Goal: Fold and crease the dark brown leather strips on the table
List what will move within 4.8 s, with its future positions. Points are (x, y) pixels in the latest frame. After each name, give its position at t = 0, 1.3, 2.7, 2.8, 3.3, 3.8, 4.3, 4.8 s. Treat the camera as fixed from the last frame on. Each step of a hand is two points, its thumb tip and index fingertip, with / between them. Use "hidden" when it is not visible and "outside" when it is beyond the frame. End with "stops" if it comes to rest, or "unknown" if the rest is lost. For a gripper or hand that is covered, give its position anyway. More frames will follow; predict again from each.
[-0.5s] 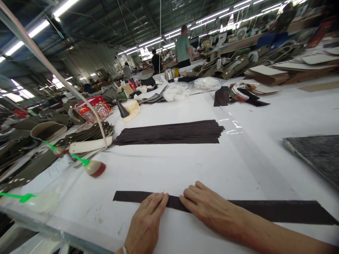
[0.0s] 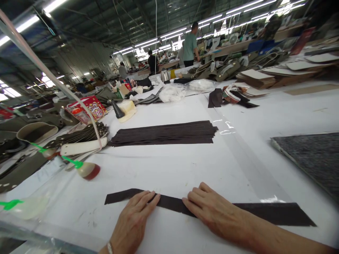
dark brown leather strip: (204, 208) (192, 215) (178, 211) (178, 211) (176, 208) (173, 204) (170, 204) (169, 201)
left hand: (142, 208)/(157, 195) (156, 216)/(175, 202) (210, 244)/(221, 232) (210, 245)/(219, 232) (198, 229)/(210, 221) (189, 218)/(204, 207) (187, 219)/(206, 207) (185, 220)/(216, 212)
right hand: (192, 208)/(187, 208) (242, 230)/(230, 235) (219, 217)/(218, 214) (214, 218)/(213, 217) (216, 218)/(208, 215) (223, 218)/(218, 224) (227, 224)/(218, 221) (253, 234)/(239, 227)

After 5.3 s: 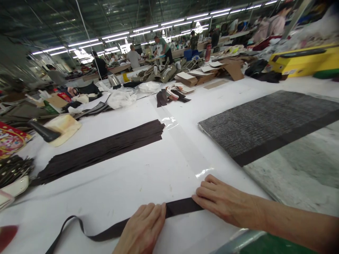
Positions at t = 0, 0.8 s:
dark brown leather strip: (117, 230) (125, 227)
left hand: (152, 221)/(166, 207) (160, 216)/(176, 201)
right hand: (205, 202)/(197, 204) (220, 202)/(209, 201)

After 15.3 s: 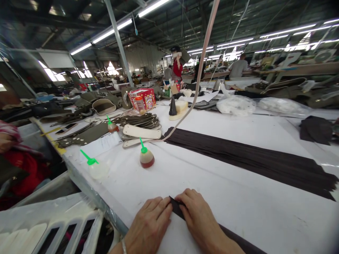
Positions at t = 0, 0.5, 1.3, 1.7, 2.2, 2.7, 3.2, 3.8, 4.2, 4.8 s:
dark brown leather strip: (246, 245) (247, 246) (241, 241) (259, 252) outside outside outside outside outside outside
left hand: (167, 217)/(174, 206) (166, 216)/(173, 205) (162, 215)/(171, 203) (162, 214)/(175, 210) (165, 213)/(182, 205) (168, 216)/(188, 208) (169, 214)/(189, 211) (202, 232)/(218, 222) (204, 239)/(221, 227) (204, 241)/(225, 224)
right hand: (185, 204)/(174, 203) (184, 208)/(174, 205) (182, 212)/(169, 199) (190, 208)/(180, 207) (195, 219)/(187, 216) (205, 228)/(198, 223) (219, 235)/(215, 235) (222, 238)/(219, 238) (238, 248)/(236, 250) (247, 246)/(240, 247)

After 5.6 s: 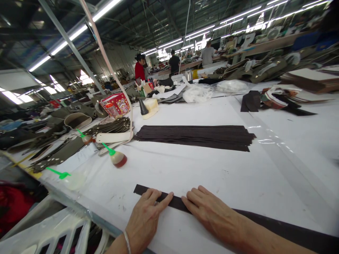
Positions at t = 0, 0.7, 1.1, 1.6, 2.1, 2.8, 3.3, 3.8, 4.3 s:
dark brown leather strip: (238, 217) (250, 225) (226, 224) (217, 220) (215, 222) (224, 228) (217, 223) (212, 222) (215, 224)
left hand: (156, 207)/(174, 192) (155, 209)/(180, 196) (142, 190)/(163, 183) (171, 210)/(183, 196) (169, 213)/(189, 199) (215, 223)/(227, 212) (215, 244)/(229, 231) (198, 216)/(212, 211) (196, 220)/(215, 210)
right hand: (194, 207)/(184, 204) (222, 217)/(212, 217) (195, 208)/(191, 211) (196, 210)/(190, 208) (231, 228)/(217, 225) (242, 235)/(232, 226) (239, 210)/(240, 220) (216, 215)/(214, 215) (234, 230)/(227, 232)

